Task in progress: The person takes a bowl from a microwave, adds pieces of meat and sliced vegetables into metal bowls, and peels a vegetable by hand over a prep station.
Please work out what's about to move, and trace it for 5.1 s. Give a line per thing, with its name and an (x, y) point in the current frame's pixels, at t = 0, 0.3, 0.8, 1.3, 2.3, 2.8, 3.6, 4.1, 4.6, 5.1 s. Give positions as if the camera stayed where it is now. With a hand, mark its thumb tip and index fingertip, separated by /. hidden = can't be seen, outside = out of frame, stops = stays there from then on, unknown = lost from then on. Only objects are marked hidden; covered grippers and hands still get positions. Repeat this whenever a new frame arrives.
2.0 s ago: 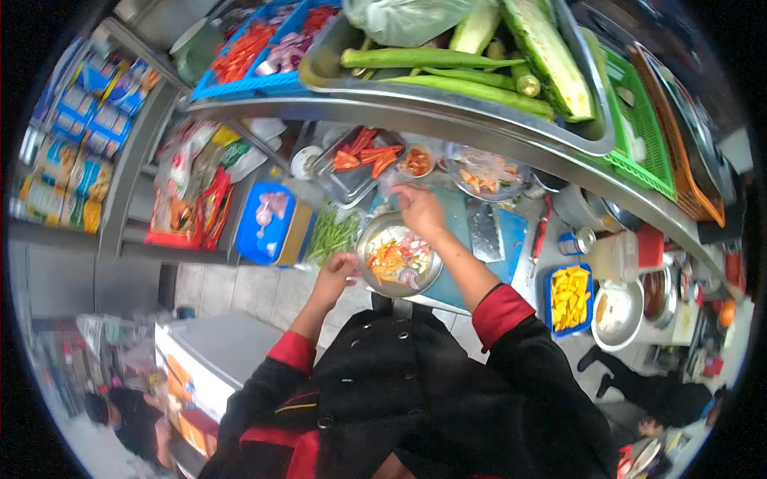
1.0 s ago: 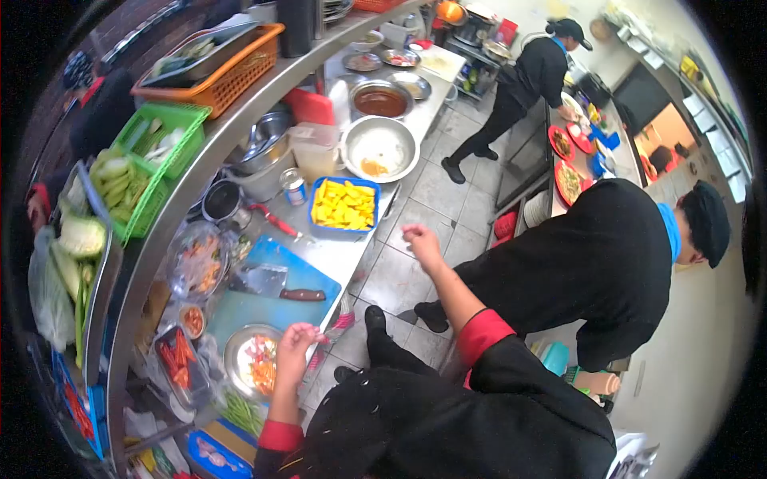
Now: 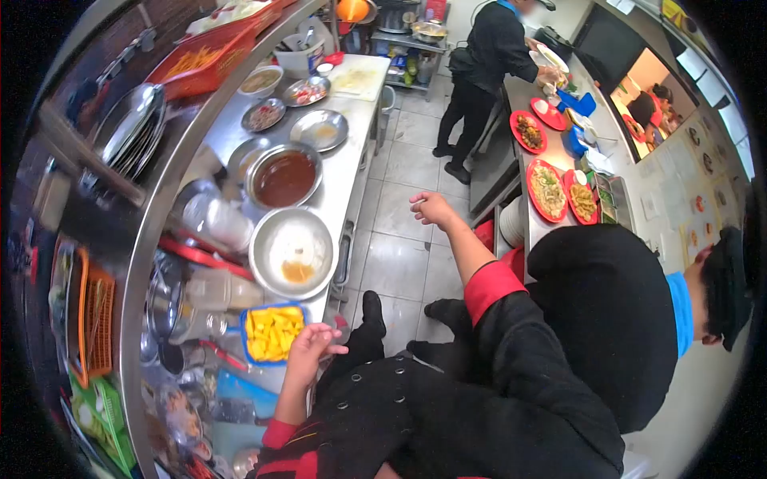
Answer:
white microwave door: hidden hidden hidden (512, 23) (512, 23) (512, 23) (500, 16) stops
left hand: (326, 330)/(328, 327) (322, 212)/(324, 211) (427, 111)/(428, 112) (400, 71)/(399, 72) (477, 9)/(479, 11) (498, 17)/(499, 18) (494, 19)/(490, 16) (487, 18)/(485, 15) stops
right hand: (412, 206)/(411, 200) (450, 206)/(450, 205) (461, 253)/(456, 257) (444, 108)/(446, 109) (468, 33)/(466, 34) (498, 27)/(497, 26) (508, 25)/(511, 25) (516, 25)/(519, 27) (523, 28)/(527, 29) (522, 27)/(526, 27)

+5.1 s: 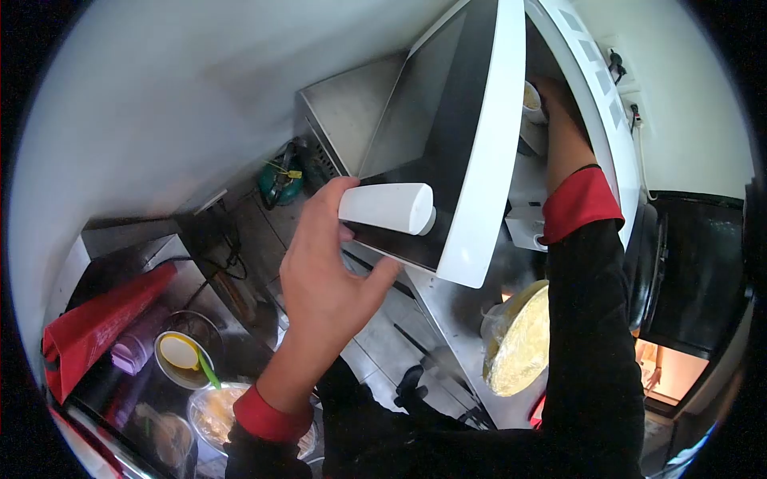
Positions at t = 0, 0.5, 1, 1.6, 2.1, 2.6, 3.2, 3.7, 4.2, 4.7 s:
white microwave door: (449, 150) (454, 139) (484, 102) (494, 99) hidden hidden hidden hidden hidden hidden
round plastic-wrapped meat portion: hidden hidden (622, 340) outside outside outside outside outside outside outside
left hand: (392, 245)/(353, 180) (402, 249)/(359, 186) (443, 274)/(425, 210) (504, 210)/(503, 192) outside outside outside outside (468, 477)/(466, 476) outside
right hand: (516, 38)/(527, 33) (496, 29)/(506, 19) (635, 316)/(607, 287) outside outside outside outside outside outside outside

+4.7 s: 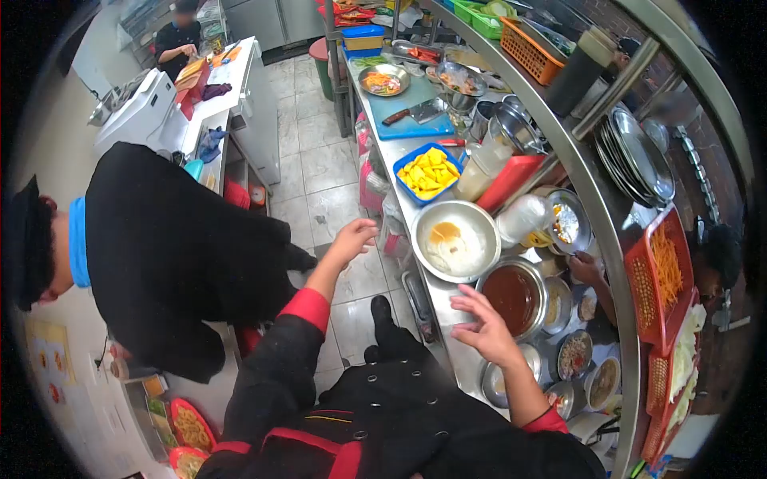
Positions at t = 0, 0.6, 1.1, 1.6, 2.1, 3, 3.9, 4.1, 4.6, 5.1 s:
blue tub of bagged raw meat: (363, 32) (363, 32) (363, 32) (363, 29) (359, 6) (363, 33) stops
small clear bag of shrimp: hidden hidden hidden hidden hidden (403, 62) (395, 70) (394, 69) stops
left hand: (373, 224)/(372, 222) (306, 153)/(306, 156) (327, 44)/(324, 52) (348, 19)/(346, 23) (337, 3)/(336, 5) (348, 26)/(341, 31) (394, 71)/(396, 74) (394, 72)/(392, 76) (392, 63)/(389, 68) (393, 66)/(383, 71)
right hand: (455, 334)/(452, 300) (415, 137)/(413, 118) (383, 91)/(387, 89) (368, 55)/(372, 54) (355, 34)/(355, 36) (399, 60)/(412, 64) (402, 64)/(416, 77) (388, 64)/(401, 65) (386, 63)/(393, 61) (389, 67)/(396, 69)

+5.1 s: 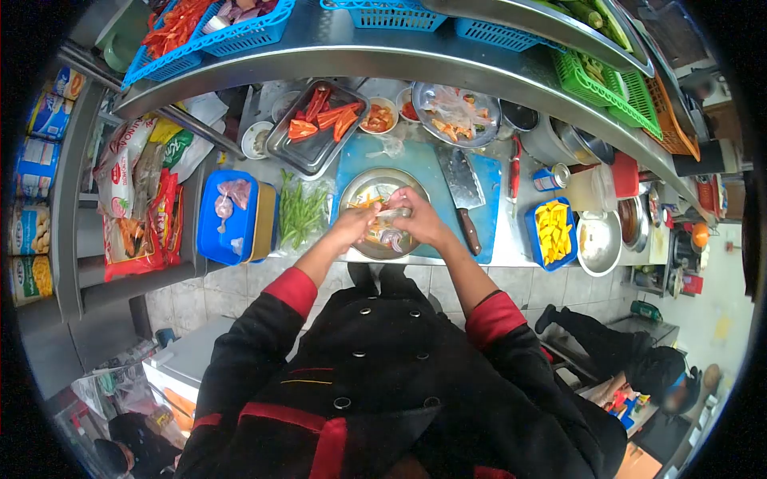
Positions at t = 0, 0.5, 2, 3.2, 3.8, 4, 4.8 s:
blue tub of bagged raw meat: (228, 216) (228, 216) (228, 216) (228, 216) (228, 216) (229, 217) (213, 311)
tan plastic tub: (264, 222) (264, 222) (264, 222) (264, 222) (264, 222) (269, 222) (251, 287)
small clear bag of shrimp: (388, 213) (384, 202) (396, 138) hidden hidden hidden hidden
left hand: (378, 200)/(377, 221) (380, 191)/(369, 195) (361, 250)/(363, 258) (367, 234)/(361, 246) (210, 264)/(230, 273) (226, 246)/(239, 257) (209, 346)/(211, 340)
right hand: (394, 215)/(392, 199) (393, 221)/(386, 200) (394, 137)/(400, 129) (396, 238)/(385, 223) (395, 217)/(388, 210) (396, 212)/(388, 203) (250, 222)/(242, 219)

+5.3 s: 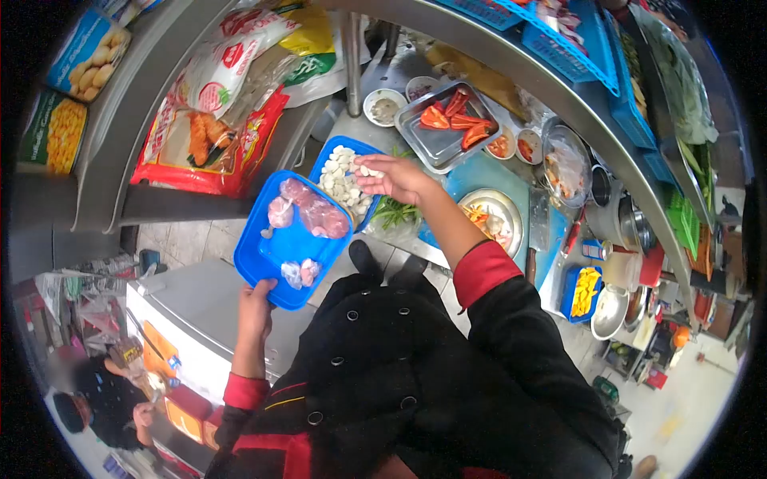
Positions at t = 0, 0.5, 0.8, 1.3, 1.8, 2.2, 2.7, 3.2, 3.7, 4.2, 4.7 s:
metal bowl of sliced vegetables and meat: (489, 222) (489, 222) (489, 222) (489, 222) (489, 222) (488, 231) (549, 263) (570, 282) (546, 266) (575, 289) (616, 318)
blue tub of bagged raw meat: (294, 238) (298, 193) (287, 178) (347, 180) (353, 177) stops
tan plastic tub: (339, 222) (338, 208) (327, 195) (371, 202) (385, 197) stops
handful of white mushroom pieces: (369, 172) (385, 188) (346, 189) (490, 230) (488, 232) (488, 232) (539, 268) (554, 285) (530, 273) (557, 288) (602, 321)
left hand: (272, 277)/(275, 270) (281, 234)/(282, 224) (277, 226)/(277, 215) (327, 208)/(325, 209) (398, 250)/(392, 252) (444, 270)/(436, 274) (538, 250)/(529, 243) (554, 270)/(554, 257) (516, 268)/(518, 245) (550, 280)/(552, 266) (610, 311)/(610, 296)
right hand: (366, 161)/(356, 161) (375, 191)/(374, 188) (351, 189)/(350, 188) (485, 242)/(501, 221) (497, 286)/(509, 285) (499, 266)/(502, 260) (566, 295)/(569, 279) (575, 318)/(580, 304) (572, 295)/(572, 282) (606, 297)/(600, 283) (631, 323)/(626, 317)

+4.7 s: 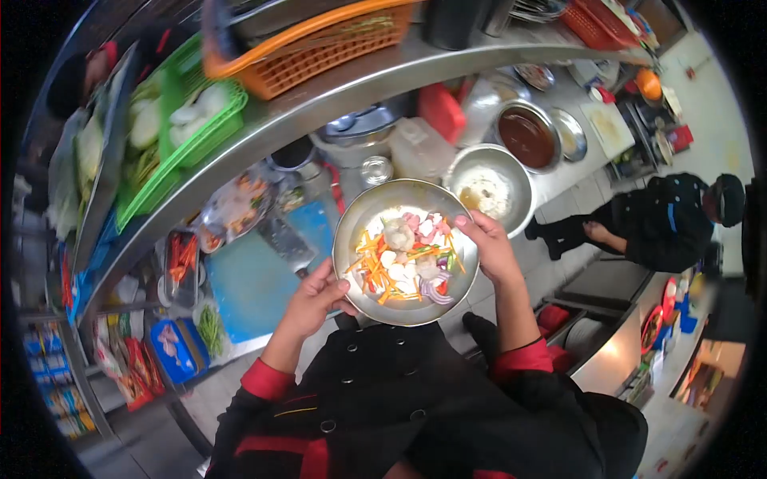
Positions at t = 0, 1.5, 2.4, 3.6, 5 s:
left hand: (343, 278)/(347, 251) (392, 237)/(390, 230) (434, 285)/(447, 272) (423, 281)/(438, 271) (414, 280)/(430, 272)
right hand: (459, 216)/(449, 215) (576, 200)/(577, 196) (461, 336)/(459, 330) (459, 340)/(462, 327) (464, 338)/(470, 325)

